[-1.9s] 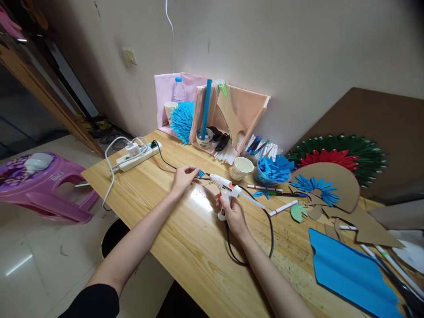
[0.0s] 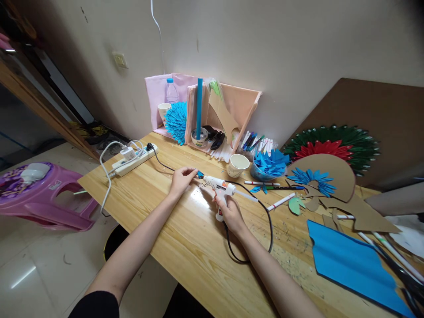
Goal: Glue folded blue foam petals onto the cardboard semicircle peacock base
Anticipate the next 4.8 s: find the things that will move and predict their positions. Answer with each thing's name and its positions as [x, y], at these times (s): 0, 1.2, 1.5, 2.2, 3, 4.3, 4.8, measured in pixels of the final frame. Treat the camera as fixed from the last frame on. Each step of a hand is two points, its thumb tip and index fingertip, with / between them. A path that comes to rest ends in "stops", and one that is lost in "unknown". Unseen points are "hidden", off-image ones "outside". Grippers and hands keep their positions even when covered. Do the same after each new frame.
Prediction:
white hot glue gun: [221, 188] [218, 175] [206, 171] [210, 172] stops
small blue foam petal: [200, 175] [193, 170] [192, 179] [289, 214] [299, 220] stops
left hand: [200, 170]/[198, 172] [192, 166]/[191, 168] [190, 175]/[189, 176] [288, 205]/[283, 212] [297, 211]/[290, 216] [300, 214]/[294, 217] [300, 214]/[295, 217]
right hand: [217, 197]/[214, 202] [212, 182]/[209, 183] [202, 176]/[203, 176] [305, 228]/[305, 220] [303, 227]/[304, 220] [304, 225]/[302, 223] [305, 226]/[303, 224]

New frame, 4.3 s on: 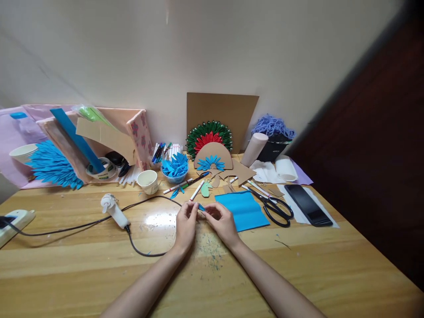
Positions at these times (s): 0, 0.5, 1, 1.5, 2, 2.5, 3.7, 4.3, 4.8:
left hand: [198, 205]/[199, 208] [199, 205]/[199, 208] [199, 204]/[198, 207] [198, 205]/[197, 204] [199, 204]/[196, 202] stops

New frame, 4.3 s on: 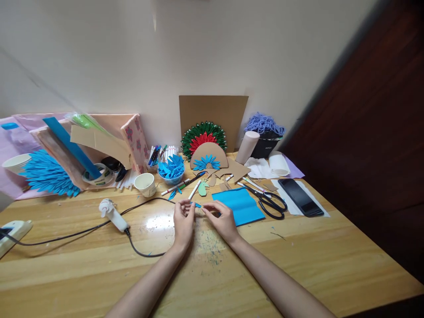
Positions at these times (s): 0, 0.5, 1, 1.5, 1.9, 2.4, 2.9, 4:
white hot glue gun: [113, 215] [113, 215] [113, 215] [113, 215] [113, 215] [113, 215] [119, 212] [123, 228]
small blue foam petal: [197, 206] [199, 208] [199, 207] [202, 208] [202, 208] [96, 244] [81, 235] [93, 232]
left hand: [195, 203]/[190, 202] [197, 205]/[191, 202] [197, 205]/[192, 202] [198, 206]/[194, 202] [198, 206]/[198, 208] [90, 241]/[92, 242] [75, 236]/[75, 242] [86, 231]/[86, 238]
right hand: [205, 209]/[202, 208] [204, 210]/[202, 208] [205, 209]/[202, 208] [207, 207]/[204, 209] [208, 207]/[204, 209] [163, 223]/[164, 217] [112, 229]/[113, 226] [118, 243]/[120, 242]

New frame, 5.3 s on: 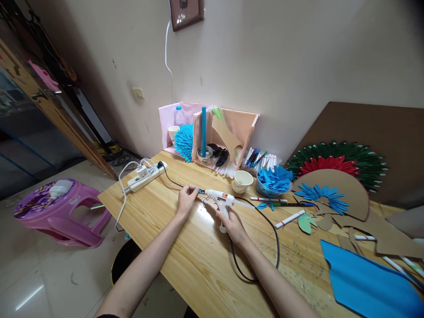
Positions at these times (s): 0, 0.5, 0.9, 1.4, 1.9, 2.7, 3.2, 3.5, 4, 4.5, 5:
white hot glue gun: [221, 201] [222, 196] [210, 186] stops
small blue foam petal: [200, 191] [196, 189] [190, 194] [284, 223] [312, 234] [318, 240] stops
left hand: [199, 187]/[197, 191] [194, 185]/[192, 189] [189, 191]/[188, 195] [278, 215]/[276, 220] [309, 228]/[302, 229] [316, 234]/[308, 235] [320, 235]/[311, 236] [320, 237]/[311, 237] [319, 235]/[311, 238] [315, 233]/[309, 238] [314, 232]/[308, 237]
right hand: [217, 210]/[214, 206] [217, 204]/[214, 204] [207, 196]/[209, 190] [313, 244]/[308, 237] [323, 249]/[322, 238] [328, 249]/[321, 243] [329, 250]/[322, 243] [328, 249]/[325, 246] [332, 249]/[327, 247] stops

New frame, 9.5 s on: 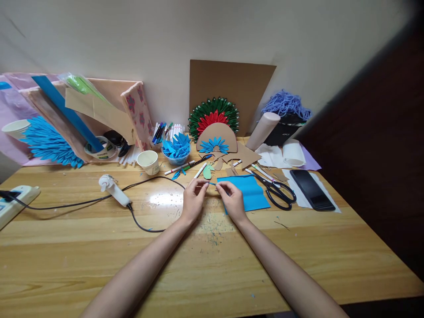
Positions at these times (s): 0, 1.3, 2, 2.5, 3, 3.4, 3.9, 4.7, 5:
white hot glue gun: [115, 191] [115, 191] [115, 191] [127, 183] [124, 187] [115, 188] stops
small blue foam petal: [212, 184] [197, 191] [80, 192] [91, 191] [76, 188] [72, 186] [104, 205] [151, 207] [76, 213]
cardboard semicircle with blue petals: [217, 140] [217, 140] [217, 140] [217, 140] [217, 140] [217, 140] [216, 138] [229, 184] [230, 186]
left hand: [208, 185]/[210, 183] [193, 192]/[192, 194] [76, 194]/[79, 196] [87, 192]/[90, 195] [71, 193]/[75, 191] [69, 191]/[68, 191] [98, 215]/[97, 209] [146, 211]/[145, 211] [68, 215]/[70, 220]
right hand: [218, 186]/[216, 186] [218, 187]/[216, 188] [129, 212]/[134, 198] [120, 201]/[123, 195] [121, 198]/[121, 193] [110, 203]/[120, 184] [236, 137]/[237, 137] [251, 179]/[249, 180] [194, 191]/[189, 181]

